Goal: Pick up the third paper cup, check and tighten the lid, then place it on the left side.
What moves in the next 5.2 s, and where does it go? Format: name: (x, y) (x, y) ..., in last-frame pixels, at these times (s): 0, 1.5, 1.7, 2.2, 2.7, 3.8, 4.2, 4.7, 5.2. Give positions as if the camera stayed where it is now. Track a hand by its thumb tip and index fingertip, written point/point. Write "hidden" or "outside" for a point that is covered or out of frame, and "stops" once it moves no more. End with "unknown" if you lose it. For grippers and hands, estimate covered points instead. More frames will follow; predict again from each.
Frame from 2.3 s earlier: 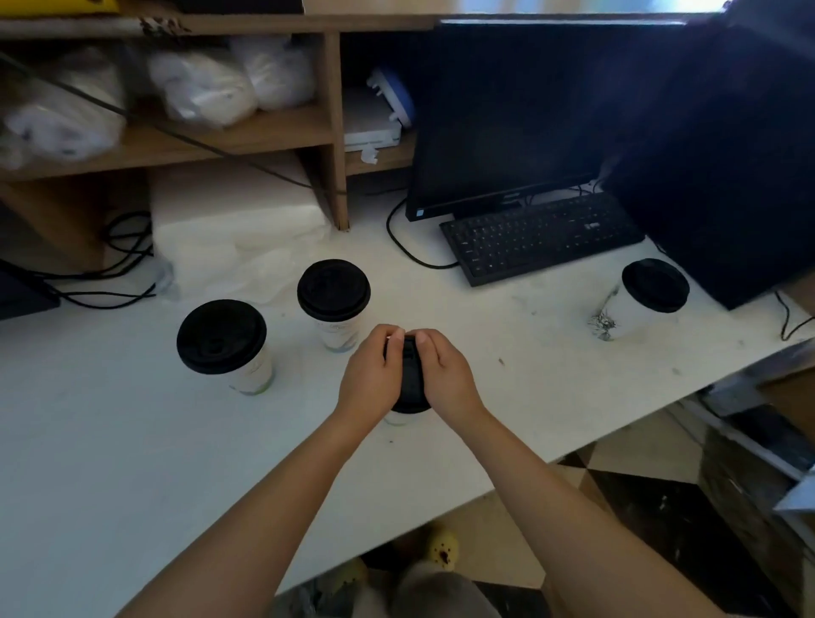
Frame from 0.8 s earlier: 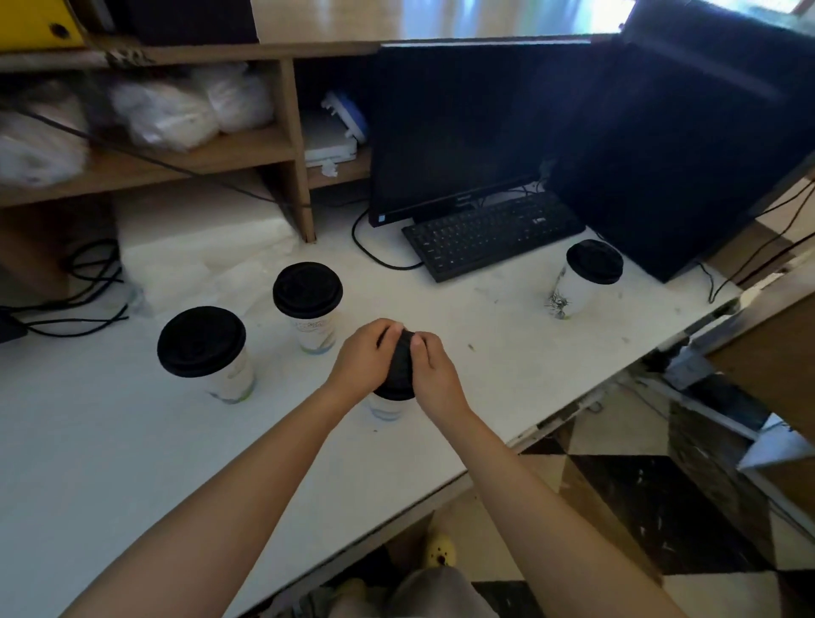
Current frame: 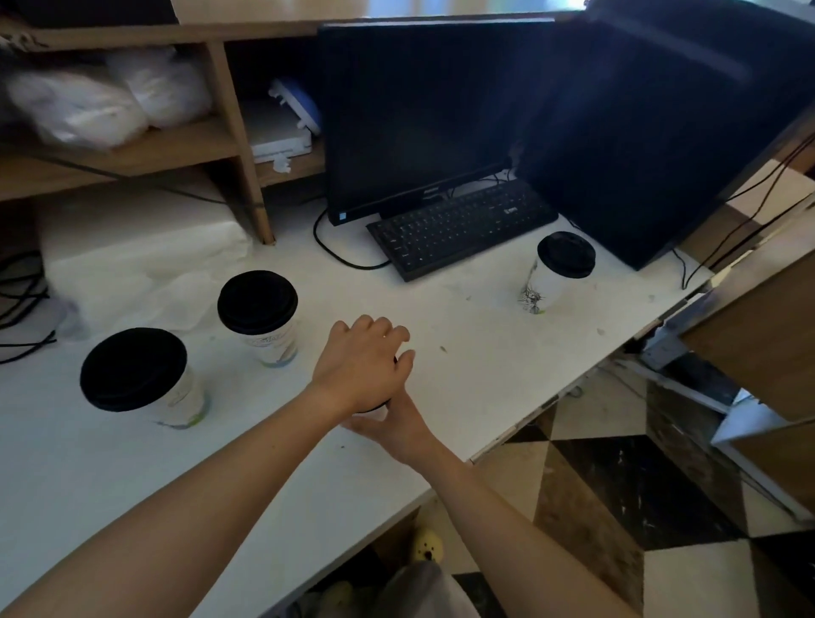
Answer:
white paper cup with black lid: (371, 405) (362, 397) (362, 391) (407, 226) (411, 131) (421, 152) (415, 159) (396, 151) (414, 148)
left hand: (409, 346)/(405, 330) (389, 332)/(375, 330) (395, 331)/(382, 327) (464, 101)/(433, 128) (469, 87)/(441, 4) (380, 124)/(361, 99) (402, 176)/(372, 57) (378, 123)/(358, 119) (411, 170)/(397, 34)
right hand: (339, 418)/(361, 370) (322, 415)/(340, 380) (327, 413)/(348, 370) (364, 270)/(402, 206) (392, 177)/(419, 108) (477, 129)/(479, 102) (465, 127)/(437, 164) (442, 153)/(443, 117) (460, 147)/(432, 149)

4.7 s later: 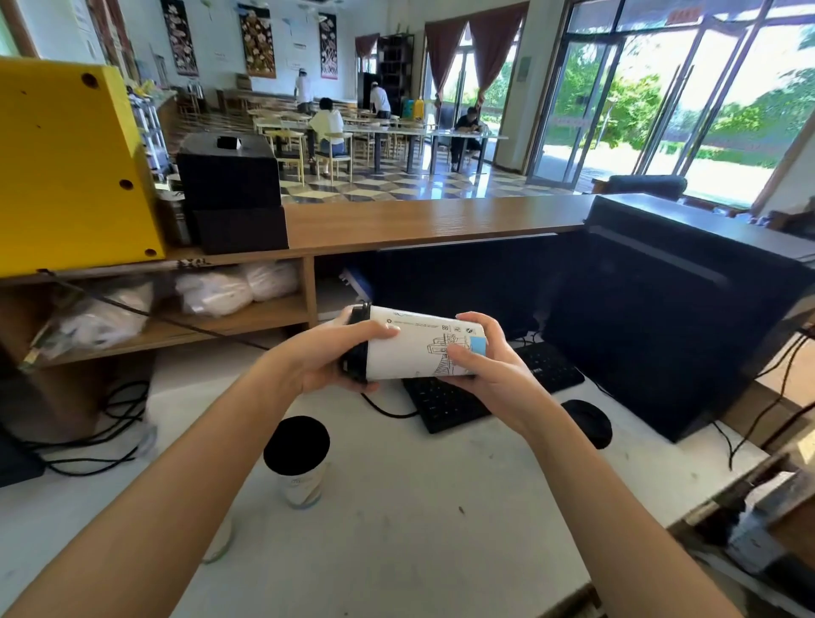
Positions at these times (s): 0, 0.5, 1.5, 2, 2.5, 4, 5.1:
white paper cup with black lid: (414, 344) (427, 344) (434, 358) (427, 322) (420, 306) (395, 328) (385, 404)
left hand: (400, 331)/(390, 319) (421, 361)/(417, 279) (400, 370)/(382, 339) (414, 384)/(398, 344) (417, 368)/(401, 330) (388, 316)/(358, 299) (406, 410)/(365, 385)
right hand: (446, 348)/(451, 321) (461, 343)/(443, 340) (459, 345)/(452, 342) (436, 297)/(438, 290) (419, 286)/(424, 270) (418, 374)/(420, 338) (382, 442)/(385, 399)

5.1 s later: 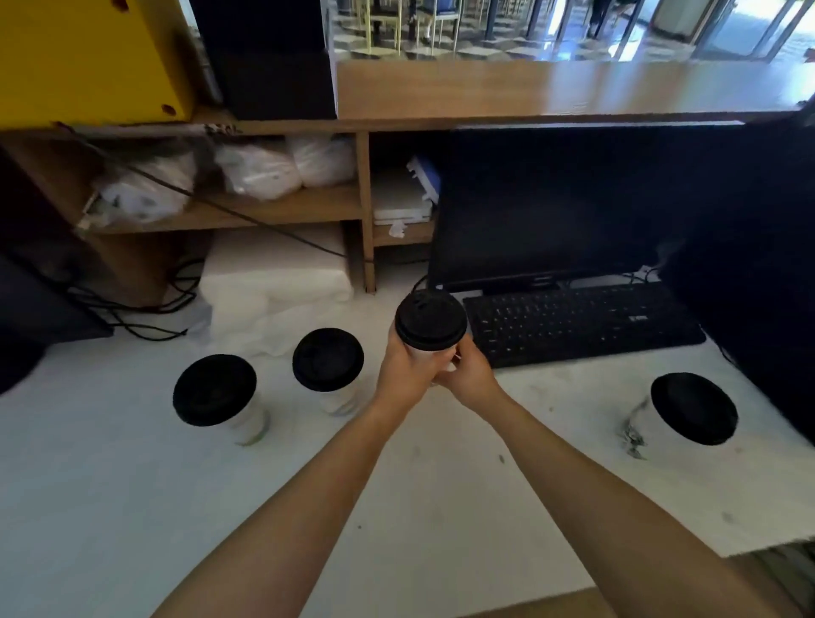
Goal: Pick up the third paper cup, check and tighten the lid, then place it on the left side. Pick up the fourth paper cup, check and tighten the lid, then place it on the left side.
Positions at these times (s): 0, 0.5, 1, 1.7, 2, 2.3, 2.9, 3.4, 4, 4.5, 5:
white paper cup with black lid: (430, 334) (409, 360) stops
white paper cup with black lid: (679, 415) (679, 415) (679, 415) (679, 415) (701, 420) (695, 408) (460, 442) (281, 513) (292, 508) (301, 519) (312, 529)
left hand: (455, 346)/(412, 307) (428, 379)/(393, 340) (435, 398)/(418, 402) (631, 457)/(602, 393) (668, 443)/(660, 376) (662, 436)/(658, 376) (455, 471)/(434, 393) (316, 531)/(285, 468) (293, 448)/(309, 434) (332, 429)/(334, 424) (323, 448)/(333, 430)
right hand: (423, 373)/(435, 325) (401, 388)/(415, 349) (438, 407)/(442, 380) (672, 476)/(706, 461) (679, 446)/(703, 405) (660, 435)/(670, 386) (449, 473)/(456, 401) (336, 525)/(330, 470) (334, 441)/(319, 438) (352, 485)/(350, 483) (339, 454)/(327, 470)

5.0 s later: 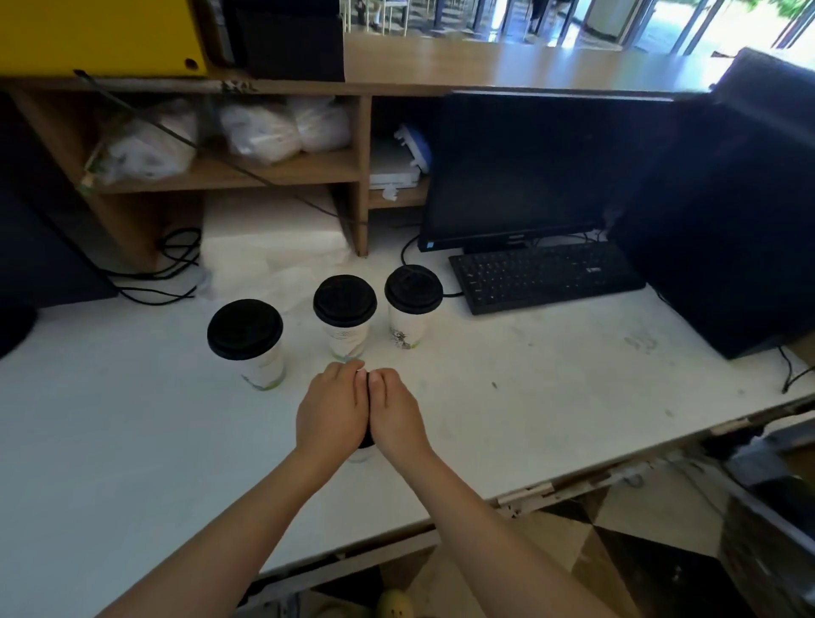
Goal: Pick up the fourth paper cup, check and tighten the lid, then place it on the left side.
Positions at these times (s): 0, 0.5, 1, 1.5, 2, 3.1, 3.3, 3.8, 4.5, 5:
white paper cup with black lid: (367, 418) (366, 414) (366, 415) (373, 415) (382, 430) (368, 429) (365, 426) (393, 297) (409, 236) (390, 231)
left hand: (357, 368)/(359, 358) (364, 362)/(372, 353) (336, 355)/(344, 358) (363, 362)/(350, 347) (401, 368)/(388, 350) (386, 370)/(372, 360) (387, 370)/(372, 363) (421, 208)/(413, 209) (377, 279)/(350, 169) (332, 194)/(334, 158)
right hand: (373, 371)/(361, 386) (385, 373)/(367, 371) (387, 362)/(381, 364) (397, 417)/(380, 385) (358, 461)/(359, 401) (336, 452)/(357, 412) (335, 450)/(356, 409) (385, 346)/(411, 289) (505, 175)/(456, 208) (432, 252)/(444, 183)

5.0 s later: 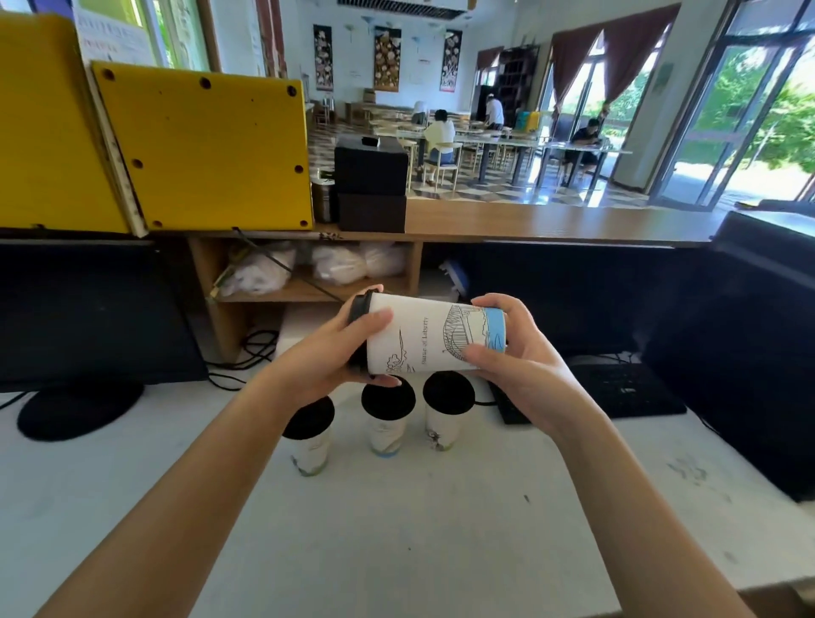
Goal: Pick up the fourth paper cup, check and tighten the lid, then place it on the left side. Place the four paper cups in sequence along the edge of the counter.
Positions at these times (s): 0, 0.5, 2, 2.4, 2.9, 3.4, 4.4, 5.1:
white paper cup with black lid: (447, 409) (447, 409) (447, 409) (447, 409) (447, 409) (447, 406) (530, 173) (503, 183)
white paper cup with black lid: (428, 336) (431, 341) (434, 276) (428, 290) (415, 284) (390, 307) (456, 164) (439, 187)
left hand: (391, 310)/(394, 287) (409, 369)/(397, 276) (444, 318)/(433, 295) (416, 300)/(449, 315) (411, 276)/(407, 262) (401, 313)/(389, 278) (486, 154)/(455, 137) (465, 176)/(434, 162)
right hand: (457, 352)/(468, 306) (477, 324)/(461, 327) (418, 258)/(431, 242) (442, 265)/(450, 268) (427, 357)/(438, 337) (435, 430)/(464, 398) (515, 172)/(535, 155) (492, 176)/(509, 165)

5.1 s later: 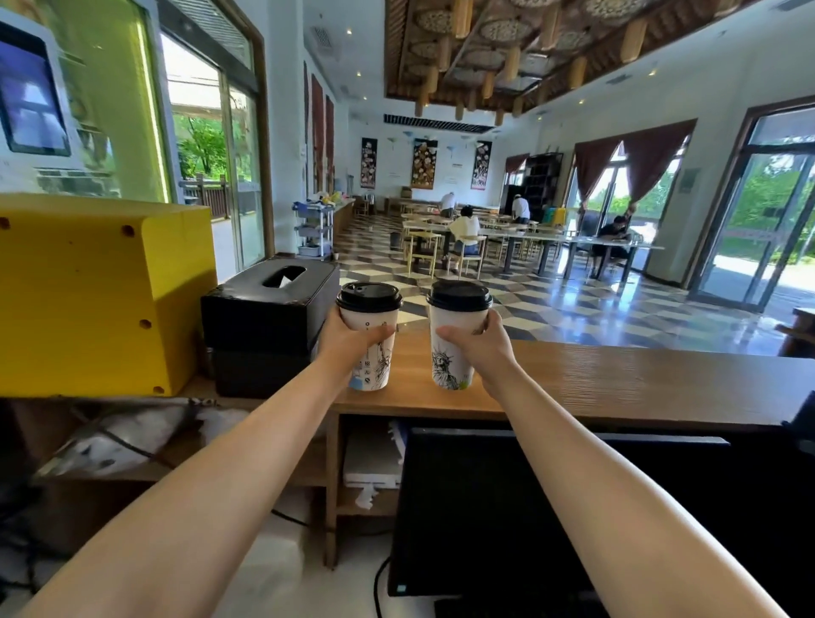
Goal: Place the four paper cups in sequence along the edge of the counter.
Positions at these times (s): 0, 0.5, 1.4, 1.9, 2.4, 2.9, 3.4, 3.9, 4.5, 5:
white paper cup with black lid: outside outside outside outside outside outside (286, 588) (518, 396) (527, 333) (504, 342)
white paper cup with black lid: outside outside outside outside outside outside outside (648, 443) (621, 339) (585, 347)
left hand: (394, 330)/(361, 305) (392, 333)/(354, 303) (309, 424)/(311, 404) outside outside outside outside/(290, 545) (551, 427)/(519, 365) (558, 340)/(517, 313) (530, 344)/(495, 325)
right hand: (436, 327)/(467, 309) (428, 339)/(462, 321) (378, 413)/(421, 387) outside outside outside outside/(410, 612) (620, 456)/(655, 409) (601, 336)/(630, 322) (570, 348)/(595, 332)

